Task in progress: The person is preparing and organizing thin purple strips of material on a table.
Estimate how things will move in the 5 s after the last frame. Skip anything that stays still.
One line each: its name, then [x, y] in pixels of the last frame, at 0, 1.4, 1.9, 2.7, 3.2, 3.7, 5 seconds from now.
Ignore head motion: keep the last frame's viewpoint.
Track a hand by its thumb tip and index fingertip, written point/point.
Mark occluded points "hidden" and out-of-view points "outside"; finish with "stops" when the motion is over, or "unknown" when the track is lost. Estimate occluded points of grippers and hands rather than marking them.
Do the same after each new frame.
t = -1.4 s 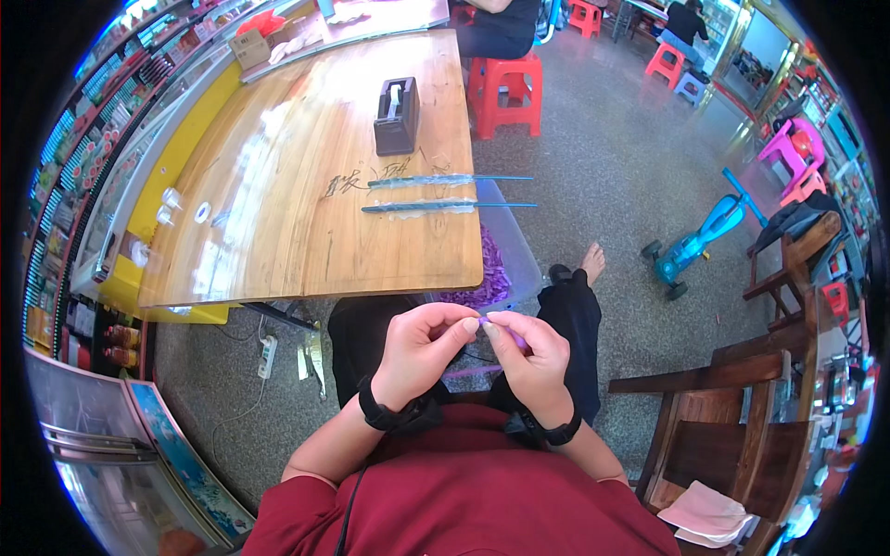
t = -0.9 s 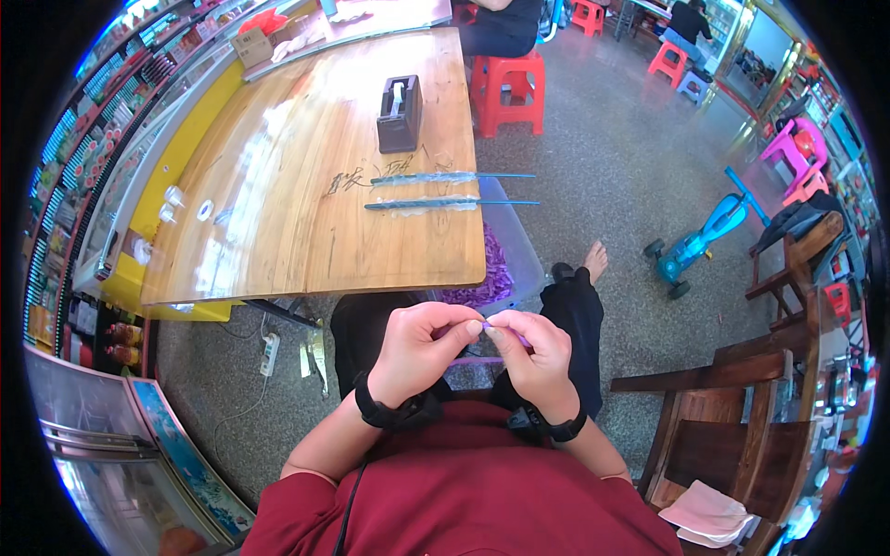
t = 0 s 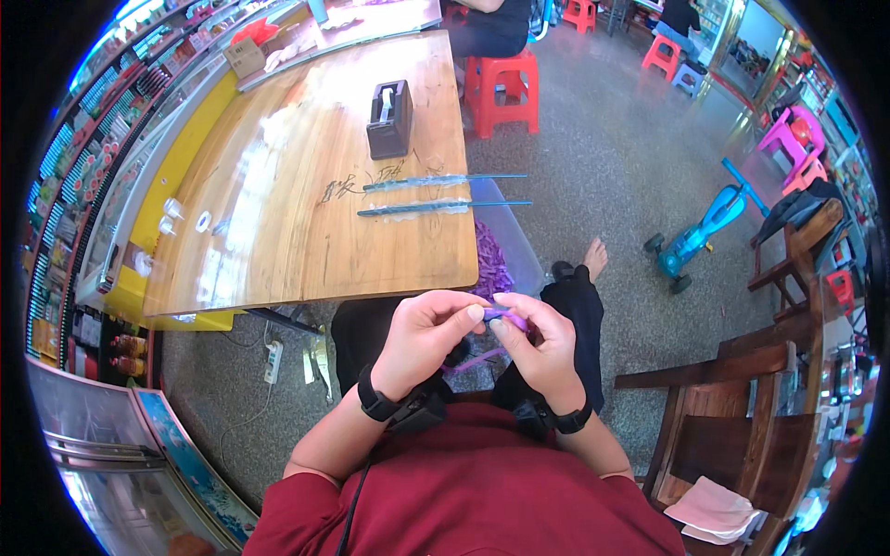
purple ribbon strip: [503, 317] [506, 190] [497, 196] [502, 205] [498, 218] [494, 244] [503, 273]
left hand: [476, 309]/[487, 305] [479, 176]/[484, 167] [485, 202]/[498, 180] [477, 184]/[488, 170] [483, 192]/[500, 175] [478, 189]/[488, 174] [491, 365]/[503, 356]
right hand: [502, 318]/[500, 303] [515, 161]/[502, 162] [507, 188]/[492, 189] [484, 246]/[480, 239] [488, 262]/[490, 255] [494, 330]/[493, 324] [509, 371]/[493, 371]

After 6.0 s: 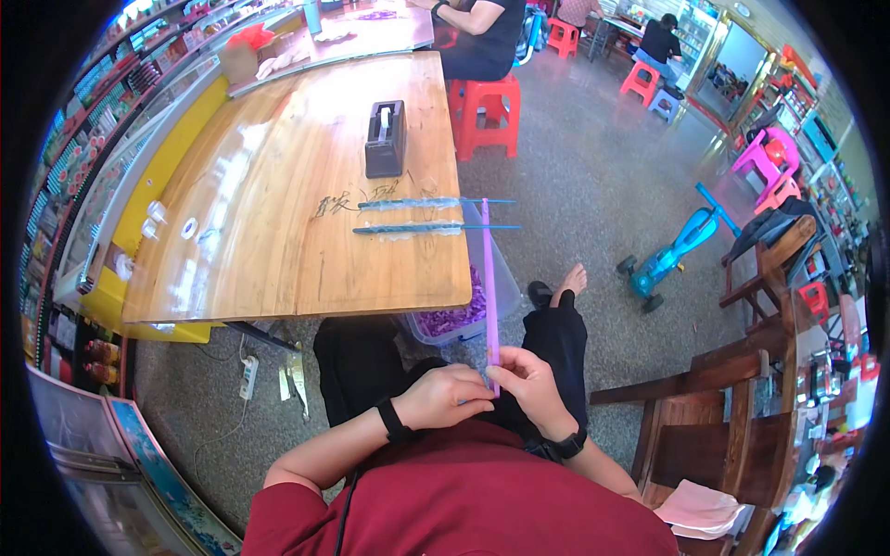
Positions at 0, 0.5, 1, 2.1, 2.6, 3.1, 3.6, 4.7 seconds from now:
purple ribbon strip: [491, 296] [489, 297] [494, 305] [483, 186] [487, 222] [486, 233] [485, 255] [493, 202]
left hand: [487, 409]/[490, 399] [485, 414]/[488, 401] [485, 429]/[497, 410] [479, 193]/[483, 188] [484, 206]/[480, 211] stops
right hand: [492, 371]/[489, 355] [489, 369]/[483, 360] [509, 356]/[505, 344] [483, 151]/[476, 147] [485, 223]/[483, 228] [476, 269]/[473, 274] [478, 337]/[472, 324] [496, 178]/[489, 159]

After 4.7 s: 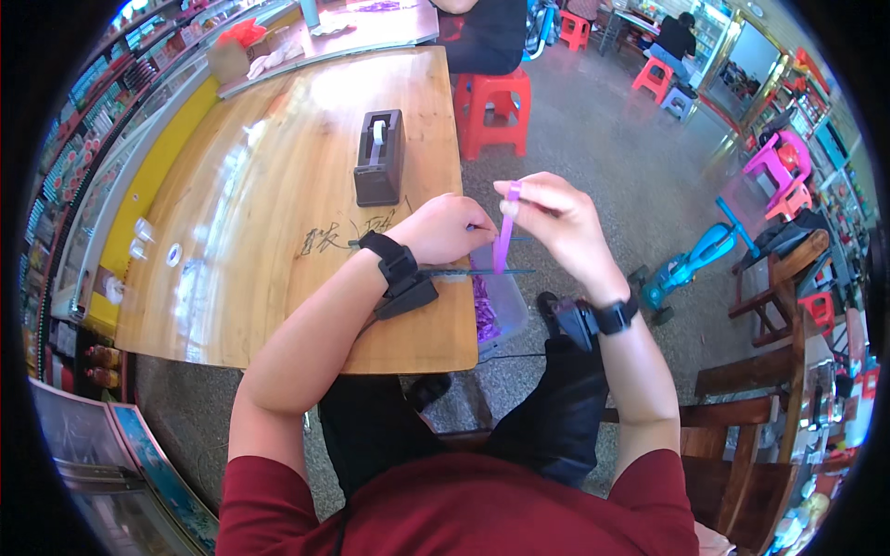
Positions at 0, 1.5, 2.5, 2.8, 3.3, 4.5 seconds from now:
purple ribbon strip: [505, 236] [498, 262] [497, 261] [497, 261] [498, 262] [497, 254]
left hand: [489, 237]/[485, 237] [491, 240]/[494, 238] [492, 241]/[495, 238] [491, 238]/[492, 239] [492, 242]/[495, 237] [498, 269]/[493, 288]
right hand: [510, 212]/[502, 188] [493, 288]/[490, 272] [493, 281]/[485, 281] [493, 282]/[484, 281] [497, 282]/[485, 289] [514, 273]/[504, 283]

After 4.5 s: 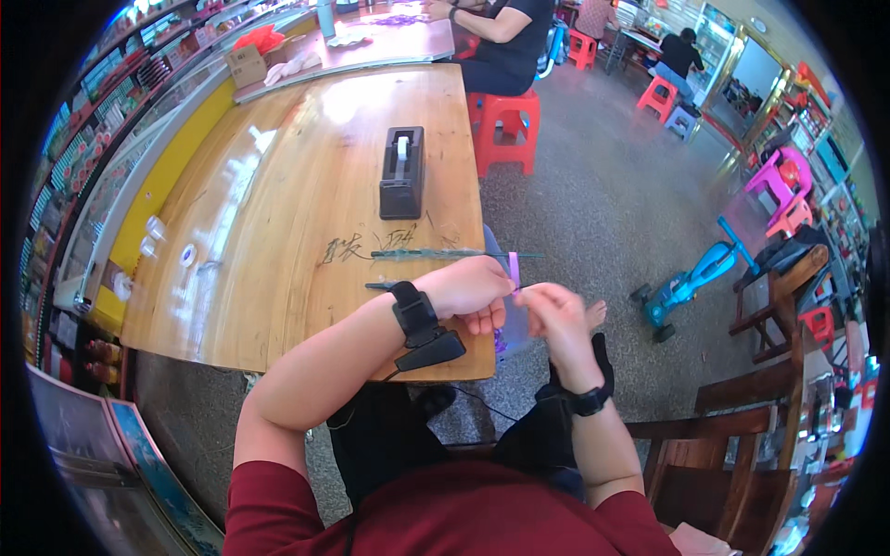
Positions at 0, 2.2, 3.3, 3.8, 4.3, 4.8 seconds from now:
right hand: [531, 289]/[520, 297] [517, 249]/[523, 255] [522, 270]/[540, 259] [526, 264]/[516, 262] [534, 272]/[516, 271] [534, 271]/[508, 273]

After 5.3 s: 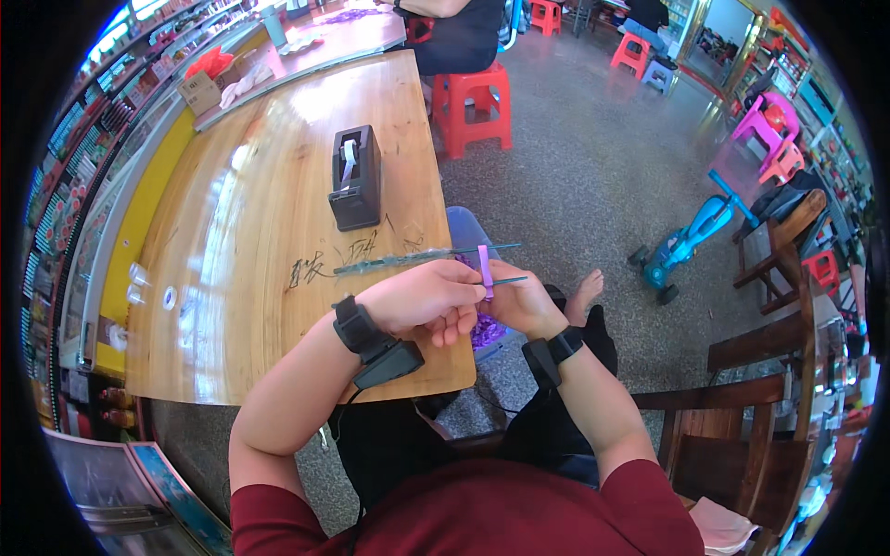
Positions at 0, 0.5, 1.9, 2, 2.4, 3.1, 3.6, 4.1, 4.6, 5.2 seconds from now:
purple ribbon strip: [485, 270] [484, 270] [487, 267] [487, 267] [486, 266] [553, 273] [514, 300] [517, 349] hidden hidden
left hand: [481, 292]/[481, 307] [483, 292]/[481, 307] [486, 293]/[484, 306] [485, 293]/[483, 307] [485, 293]/[480, 307] [492, 281]/[503, 273] [506, 271]/[513, 279] [482, 255]/[490, 262] [480, 248]/[488, 257] [492, 254]/[499, 262]
right hand: [490, 267]/[475, 267] [481, 264]/[455, 269] [498, 257]/[491, 262] [496, 260]/[486, 264] [495, 248]/[486, 260] [553, 261]/[544, 267] [524, 291]/[504, 300] [532, 349]/[529, 356] [500, 323]/[499, 319] [502, 370]/[504, 350]

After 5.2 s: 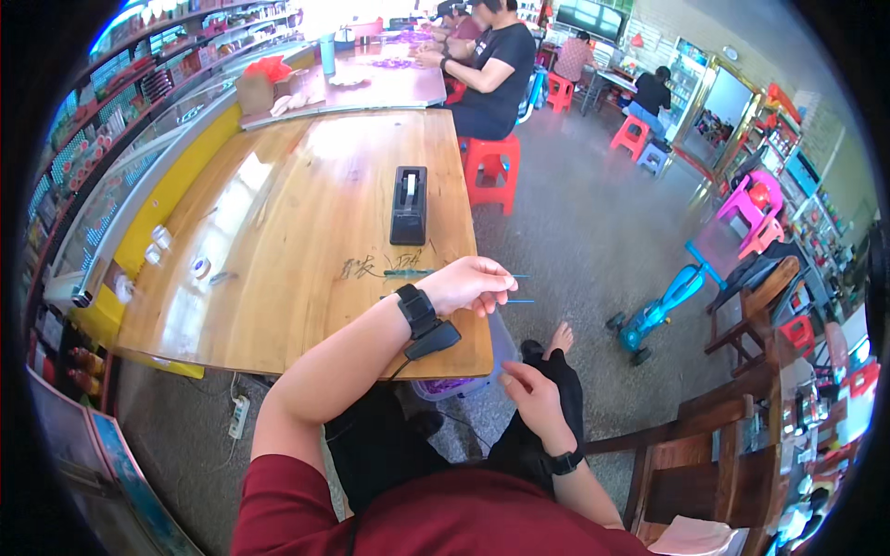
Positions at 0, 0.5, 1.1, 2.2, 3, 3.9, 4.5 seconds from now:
right hand: [501, 384]/[503, 370] [483, 361]/[479, 344] [500, 366]/[482, 346] stops

